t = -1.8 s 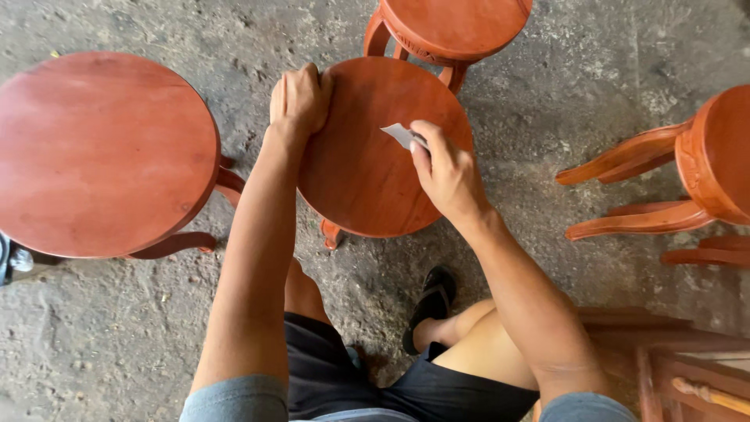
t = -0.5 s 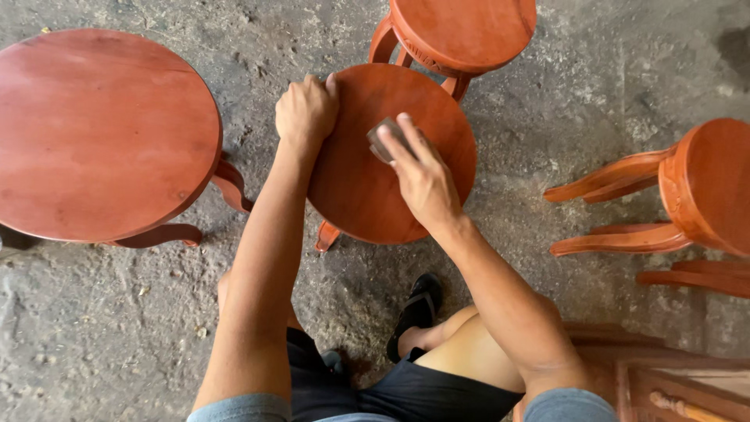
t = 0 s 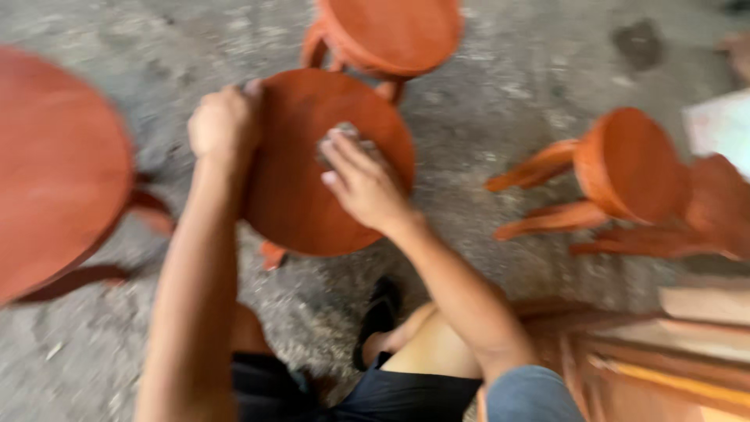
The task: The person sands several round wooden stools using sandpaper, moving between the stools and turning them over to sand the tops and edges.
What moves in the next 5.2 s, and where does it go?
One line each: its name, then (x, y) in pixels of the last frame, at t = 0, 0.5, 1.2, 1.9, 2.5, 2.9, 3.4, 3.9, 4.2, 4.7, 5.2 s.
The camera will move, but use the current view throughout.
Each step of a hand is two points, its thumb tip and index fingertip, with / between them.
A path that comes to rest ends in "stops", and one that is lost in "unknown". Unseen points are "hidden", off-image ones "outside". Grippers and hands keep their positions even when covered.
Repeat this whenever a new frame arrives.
small gray sandpaper piece: (340, 143) (375, 118) (341, 91) (287, 159) (359, 146) (363, 149) (364, 151) (357, 154) (357, 149) (352, 138) (351, 139)
left hand: (254, 83)/(236, 102) (280, 98)/(247, 104) (271, 94)/(251, 101) (238, 92)/(231, 101) (241, 86)/(230, 95) (251, 89)/(236, 89) (226, 224)/(235, 185) (302, 241)/(282, 219) (300, 241)/(282, 220) (297, 241)/(274, 217) (305, 231)/(243, 205)
right hand: (327, 175)/(326, 144) (340, 149)/(360, 107) (320, 124)/(334, 81) (271, 205)/(269, 151) (339, 175)/(352, 129) (344, 170)/(355, 131) (348, 165)/(353, 134) (344, 162)/(347, 134) (345, 159)/(347, 132) (344, 156)/(344, 127) (345, 154)/(343, 128)

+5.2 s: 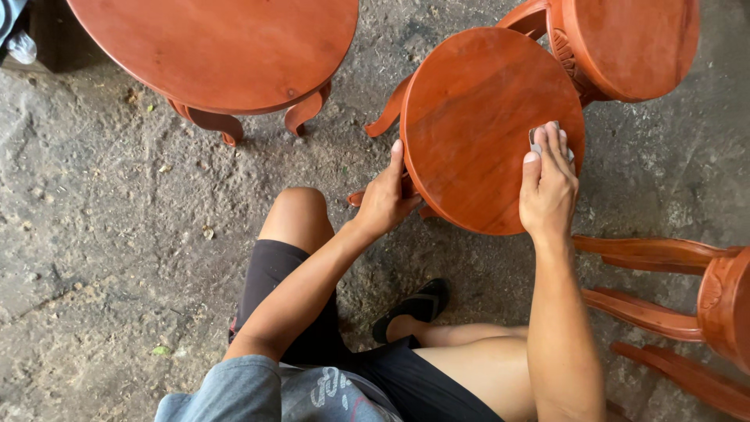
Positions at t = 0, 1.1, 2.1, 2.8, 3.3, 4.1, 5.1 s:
small gray sandpaper piece: (546, 143) (551, 146) (551, 144) (554, 142) (542, 128) (525, 135) (542, 150)
left hand: (420, 195)/(397, 141) (418, 199)/(411, 154) (416, 199)/(412, 165) (428, 202)/(420, 165) (423, 204)/(422, 179) (441, 83)/(433, 41) (463, 33)/(442, 36)
right hand: (534, 153)/(541, 129) (533, 155)/(544, 131) (532, 157)/(544, 129) (534, 154)/(544, 129) (524, 145)/(532, 119) (507, 141)/(515, 118) (509, 158)/(522, 130)

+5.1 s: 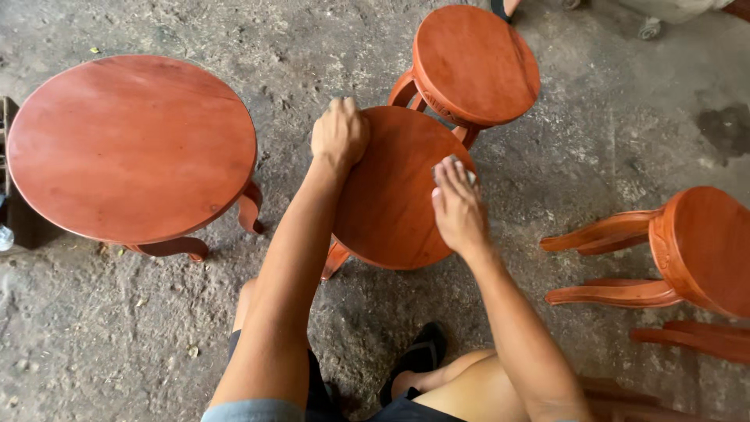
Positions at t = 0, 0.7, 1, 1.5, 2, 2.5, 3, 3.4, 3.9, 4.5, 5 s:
small gray sandpaper piece: (454, 176) (467, 173) (467, 178) (451, 182) (457, 170) (477, 175) (489, 180) (472, 183) (441, 194) (430, 197) (450, 187)
left hand: (362, 108)/(349, 114) (375, 105)/(355, 121) (374, 106)/(352, 123) (392, 116)/(366, 127) (390, 113)/(367, 125) (399, 109)/(376, 114) (396, 112)/(374, 116) (395, 114)/(378, 120) (398, 112)/(378, 114) (395, 120)/(369, 127) (389, 118)/(364, 130)
right hand: (429, 191)/(433, 165) (450, 181)/(457, 162) (456, 185)/(466, 165) (435, 198)/(443, 173) (430, 189)/(432, 165) (455, 186)/(467, 162) (459, 211)/(486, 186) (449, 216)/(472, 182) (421, 214)/(432, 184) (416, 219)/(422, 188) (435, 205)/(436, 180)

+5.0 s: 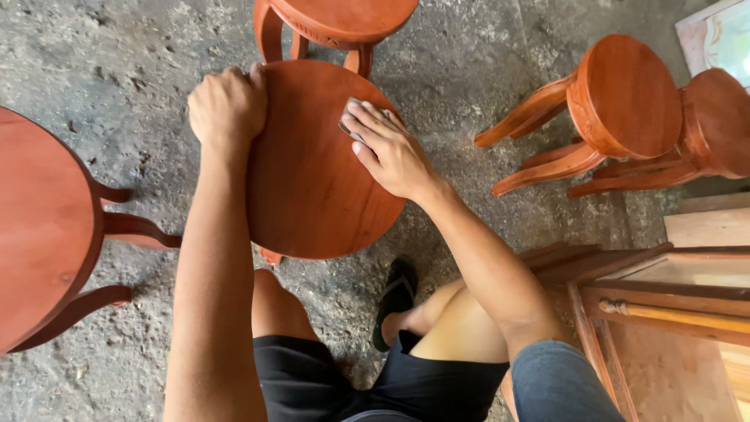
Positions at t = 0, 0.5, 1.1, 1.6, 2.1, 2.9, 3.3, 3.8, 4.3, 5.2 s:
small gray sandpaper piece: (361, 120) (361, 121) (365, 117) (357, 100) (364, 103) (342, 150) (345, 152) (342, 148) (343, 151) (357, 148)
round carved wooden stool: (337, 14) (337, 14) (337, 14) (337, 14) (337, 14) outside outside outside outside outside
left hand: (257, 65)/(237, 92) (270, 71)/(246, 85) (288, 100)/(256, 70) (327, 176)/(288, 137) (332, 173)/(305, 155) (336, 171)/(329, 161) (342, 175)/(341, 157) (340, 172)/(341, 158) (339, 175)/(340, 158) (347, 175)/(349, 154)
right hand: (354, 146)/(343, 117) (362, 142)/(352, 114) (363, 136)/(354, 106) (354, 125)/(347, 95) (358, 127)/(345, 104) (326, 25)/outside (289, 15)/outside outside outside (345, 29)/outside

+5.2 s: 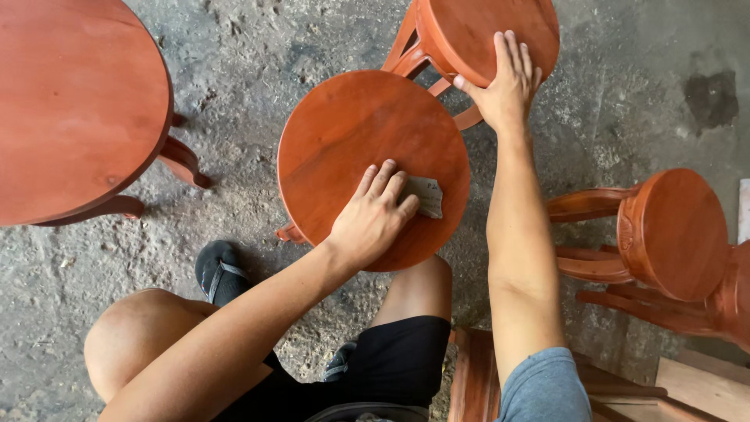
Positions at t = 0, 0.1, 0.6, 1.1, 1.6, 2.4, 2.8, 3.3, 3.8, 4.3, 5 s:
small gray sandpaper piece: (422, 196) (422, 196) (422, 191) (423, 192) (424, 190) (500, 77) (433, 21) outside (484, 94) (545, 91) (405, 104)
left hand: (401, 215)/(411, 197) (402, 215)/(410, 196) (405, 210)/(408, 192) (408, 208)/(409, 190) (407, 206)/(408, 187) (415, 192)/(407, 180) (415, 195)/(417, 187) (415, 197)/(416, 187) (416, 207)/(423, 188) (424, 209)/(425, 187) (369, 150)/(351, 110)
right hand: (456, 84)/(501, 34) (454, 86)/(500, 36) (459, 96)/(493, 39) (450, 92)/(491, 46) (489, 68)/(514, 51) (491, 87)/(498, 60) (437, 52)/(432, 26) outside (499, 112)/(479, 97) (533, 108)/(531, 103) (403, 132)/(394, 104)

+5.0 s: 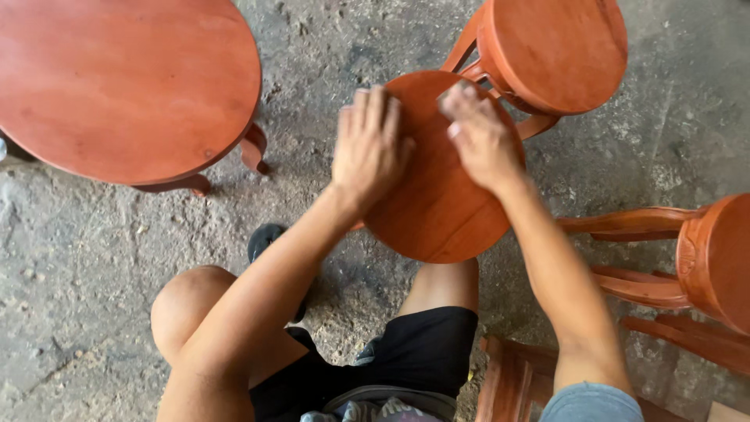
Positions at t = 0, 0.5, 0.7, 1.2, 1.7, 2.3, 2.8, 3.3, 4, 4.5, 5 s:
small gray sandpaper piece: (455, 100) (503, 120) (498, 126) (494, 126) (488, 128) stops
left hand: (414, 144)/(399, 104) (420, 122)/(405, 75) (425, 139)/(412, 91) (433, 153)/(425, 106) (435, 156)/(428, 110) (439, 157)/(433, 112) unknown
right hand: (450, 129)/(443, 99) (496, 142)/(497, 116) (493, 145)/(497, 122) (489, 147)/(492, 119) (485, 144)/(491, 116) stops

